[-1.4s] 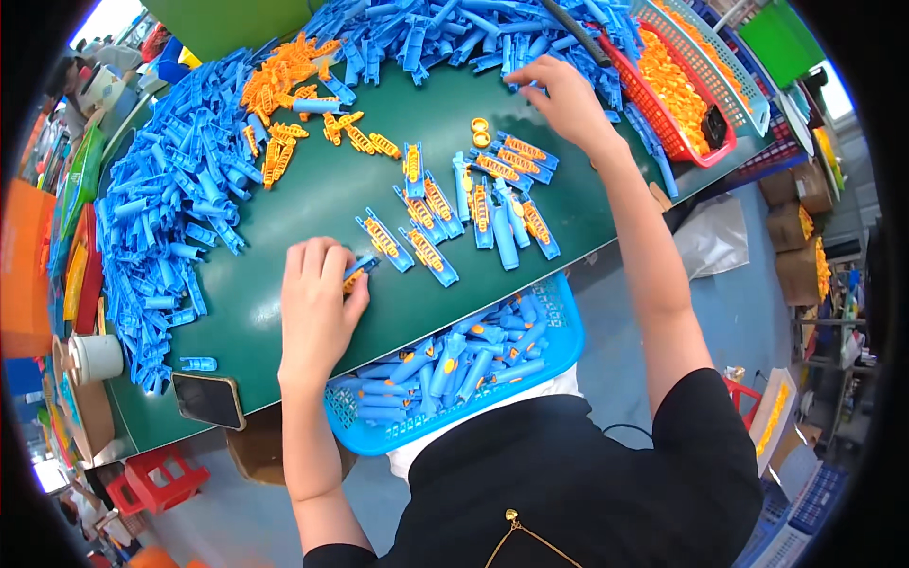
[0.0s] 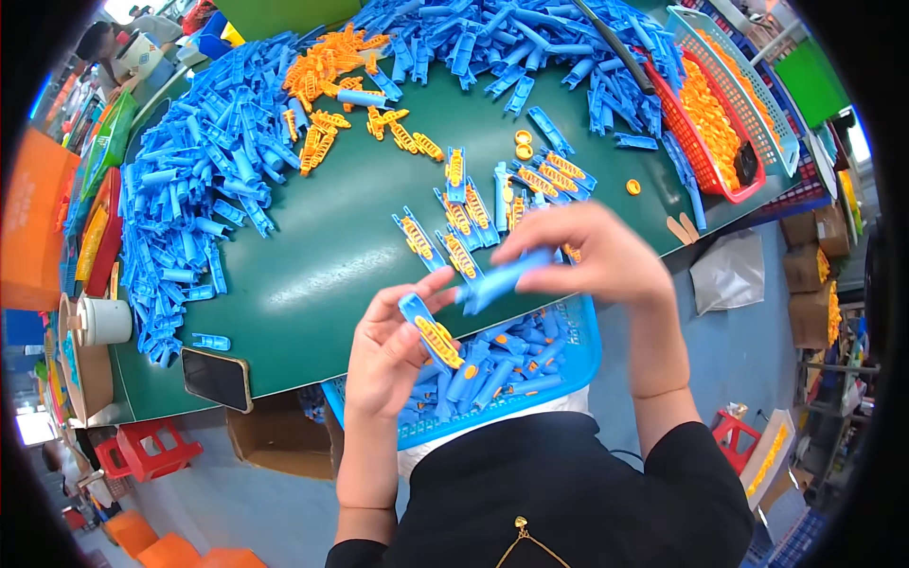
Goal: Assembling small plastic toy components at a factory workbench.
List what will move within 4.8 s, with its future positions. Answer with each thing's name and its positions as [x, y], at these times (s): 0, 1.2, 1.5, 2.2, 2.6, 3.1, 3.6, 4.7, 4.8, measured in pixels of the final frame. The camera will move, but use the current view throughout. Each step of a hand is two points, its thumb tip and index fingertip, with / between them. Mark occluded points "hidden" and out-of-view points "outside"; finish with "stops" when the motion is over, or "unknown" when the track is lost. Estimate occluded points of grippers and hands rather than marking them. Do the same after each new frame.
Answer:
blue shell with orange insert: [430, 332] [456, 358] [438, 354] [419, 327] [416, 332] [411, 329] [435, 318] [433, 329] [433, 329]
blue plastic cover shell: [506, 280] [436, 314] [431, 292] [431, 313] [420, 319] [410, 322] [440, 311] [429, 318] [429, 318]
left hand: [413, 324]/[419, 283] [462, 372]/[452, 329] [426, 366]/[412, 318] [411, 332]/[388, 299] [412, 328]/[393, 296] [389, 335]/[366, 307] [430, 322]/[428, 296] [422, 315]/[452, 329] [427, 315]/[451, 327]
right hand: [527, 276]/[509, 246] [473, 318]/[443, 302] [458, 317]/[441, 281] [447, 338]/[434, 306] [445, 350]/[428, 308] [434, 340]/[426, 302] [447, 323]/[449, 306] stops

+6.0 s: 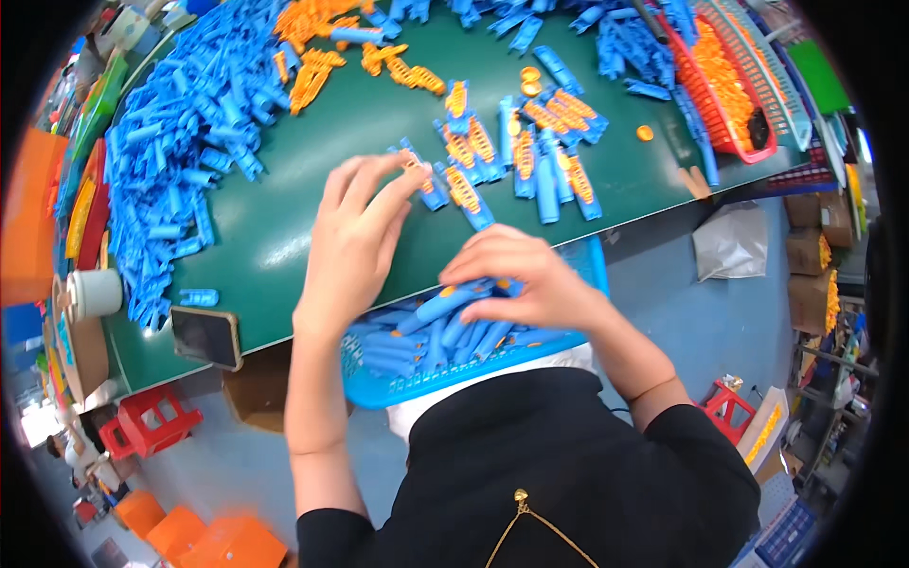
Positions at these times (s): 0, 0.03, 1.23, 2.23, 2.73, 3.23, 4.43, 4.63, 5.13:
blue shell with orange insert: [420, 175] [420, 175] [380, 221] [410, 254] [411, 262] [405, 274] [419, 270] [425, 274] [433, 290]
blue plastic cover shell: hidden hidden [453, 195] [417, 240] [409, 248] [405, 264] [413, 271] [429, 260] [436, 295]
left hand: [410, 204]/[415, 179] [408, 200]/[415, 175] [341, 214]/[385, 192] [389, 241]/[388, 238] [398, 245]/[399, 227] [372, 283]/[371, 250] [432, 268]/[433, 271] [418, 260]/[437, 288] [416, 257]/[451, 292]
right hand: [467, 310]/[459, 283] [473, 298]/[464, 272] [477, 228]/[460, 178] [444, 260]/[422, 227] [441, 273]/[420, 240] [427, 285]/[432, 253] [449, 264]/[448, 249] [446, 266]/[451, 250] [458, 293]/[446, 250]

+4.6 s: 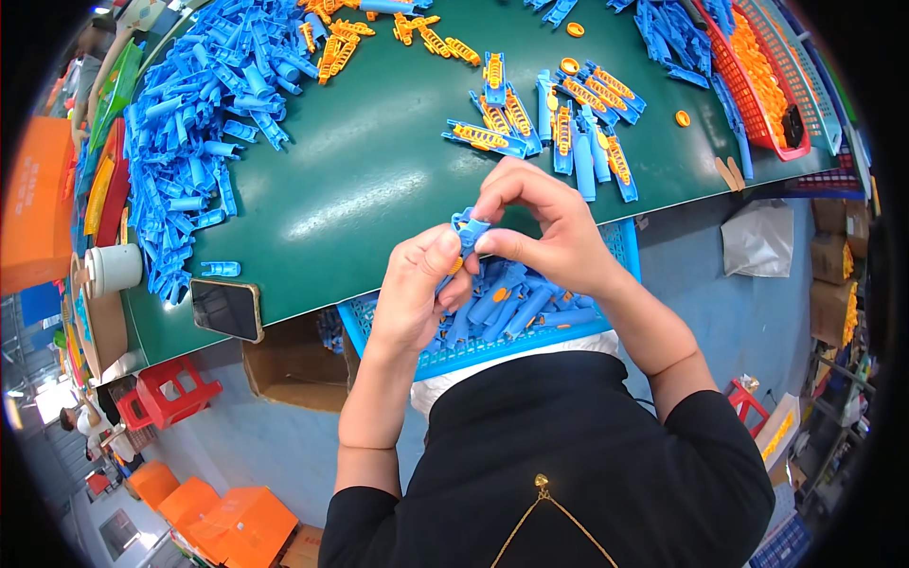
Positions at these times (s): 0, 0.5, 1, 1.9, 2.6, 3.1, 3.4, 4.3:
blue shell with orange insert: [456, 250] [464, 267] [479, 267] [493, 292] stops
blue plastic cover shell: [460, 236] [467, 272] [479, 273] [493, 292] [493, 292] hidden hidden hidden
blue shell with orange insert: [484, 138] [484, 138] [484, 138] [484, 138] [442, 186] [413, 214] [431, 220] [443, 229]
blue plastic cover shell: hidden hidden hidden hidden [541, 4] [500, 193] [496, 190] [444, 213]
left hand: [450, 235]/[468, 264] [448, 232]/[483, 269] [483, 281]/[461, 250] [426, 181]/[427, 162] [446, 183]/[439, 172] [385, 195]/[416, 160] [405, 215]/[404, 180] [409, 230]/[404, 204]
right hand: [478, 242]/[484, 226] [490, 271]/[479, 226] [490, 280]/[489, 240] [508, 279]/[492, 243] [572, 11]/outside [500, 208]/[500, 186] [503, 217]/[496, 188] [465, 248]/[462, 196]

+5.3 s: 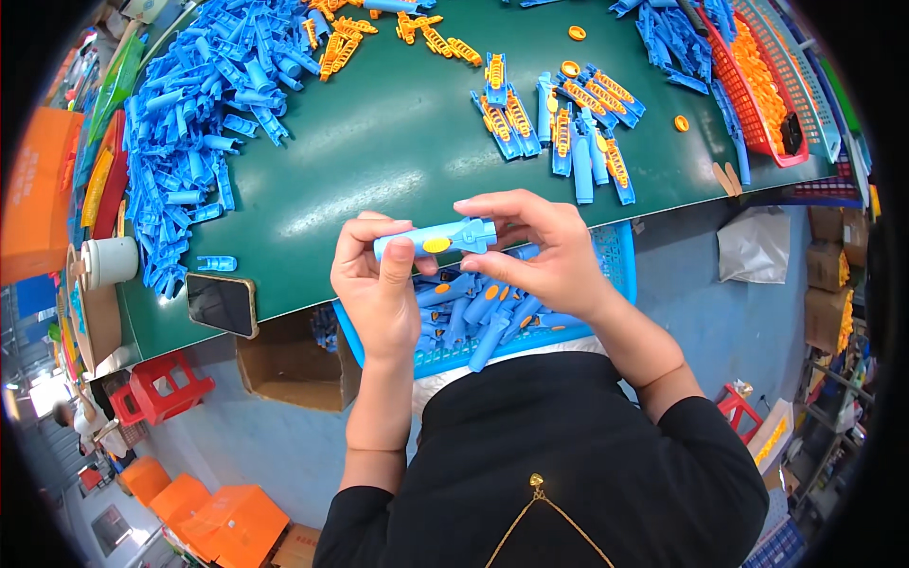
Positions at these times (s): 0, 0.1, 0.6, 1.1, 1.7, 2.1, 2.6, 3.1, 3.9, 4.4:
blue shell with orange insert: [436, 241] [435, 242] [464, 244] [464, 251] [481, 238] [500, 340] [500, 340] hidden hidden hidden
blue plastic cover shell: [436, 234] [435, 235] [458, 242] [461, 248] [478, 235] [500, 340] [500, 340] hidden hidden hidden
blue shell with orange insert: [496, 77] [496, 77] [496, 77] [496, 77] [496, 77] [496, 77] [521, 59] [394, 58] [397, 233] [401, 238]
blue plastic cover shell: hidden hidden hidden hidden hidden hidden hidden [615, 34] [468, 168] [456, 176]
left hand: [403, 243]/[401, 231] [398, 240]/[400, 234] [447, 254]/[438, 227] [484, 262]/[482, 240] [487, 248]/[467, 212] [481, 96]/[455, 104] [486, 75]/[489, 54] [344, 69]/[361, 60] [374, 183]/[405, 195] [355, 192]/[397, 208]
right hand: [471, 269]/[461, 211] [469, 267]/[459, 211] [492, 245]/[487, 214] [493, 257]/[485, 232] [501, 240]/[496, 222] [568, 77]/[562, 70] [539, 5]/outside [635, 53]/[620, 38] [518, 202]/[493, 173] [455, 255]/[453, 198]

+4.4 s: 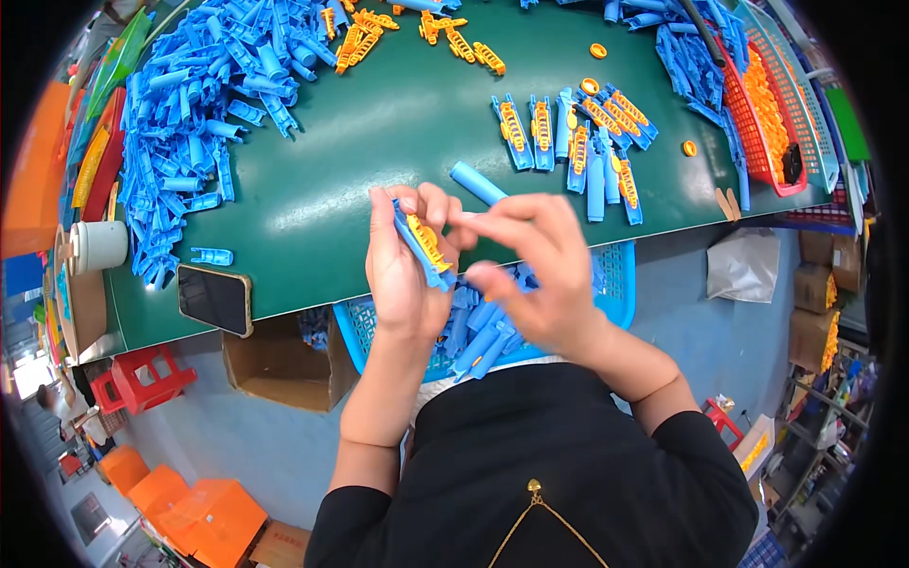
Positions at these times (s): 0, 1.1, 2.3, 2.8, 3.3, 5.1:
blue shell with orange insert: [423, 246] [433, 242] [456, 249] [475, 271] [460, 255] [501, 233]
blue plastic cover shell: [480, 186] [478, 186] [453, 232] [466, 263] [453, 247] [491, 231]
left hand: [372, 192]/[417, 213] [407, 230]/[407, 191] [428, 237]/[403, 209] [468, 279]/[427, 244] [440, 255]/[420, 248] [499, 244]/[483, 208]
right hand: [471, 265]/[476, 208] [486, 234]/[478, 185] [460, 294]/[460, 225] [485, 282]/[487, 247] [483, 273]/[486, 219] [516, 219]/[490, 194]

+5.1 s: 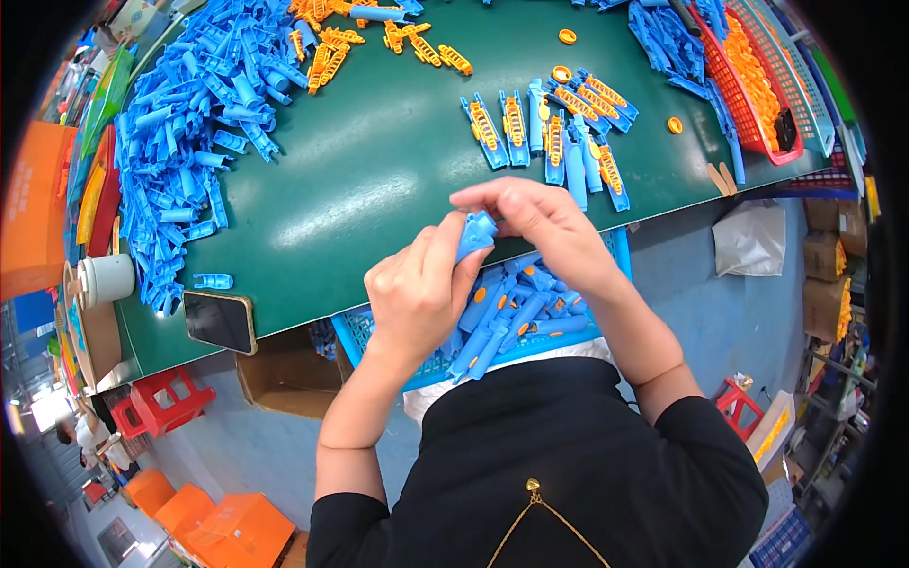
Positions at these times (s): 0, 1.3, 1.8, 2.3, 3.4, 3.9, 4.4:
blue shell with orange insert: [608, 94] hidden [608, 84] [629, 72] [496, 97] [469, 131] [457, 216]
blue plastic cover shell: hidden hidden [738, 158] [738, 158] [740, 158] [566, 178] [570, 158]
blue plastic shell: [378, 13] [385, 14] [359, 22] [353, 88] stops
bunch of blue and orange shells: [555, 143] [555, 143] [555, 143] [560, 145] [367, 164] stops
left hand: [480, 245]/[459, 212] [379, 23]/[387, 9] [361, 37]/[354, 24] [611, 172]/[631, 114] [471, 139]/[479, 101] [490, 126]/[479, 113] [454, 195]/[483, 179]
right hand: [490, 220]/[463, 197] [585, 87]/[575, 82] [610, 106]/[605, 95] [680, 89]/[688, 70] [736, 162]/[744, 162] [566, 159]/[557, 149] [566, 163]/[568, 135]

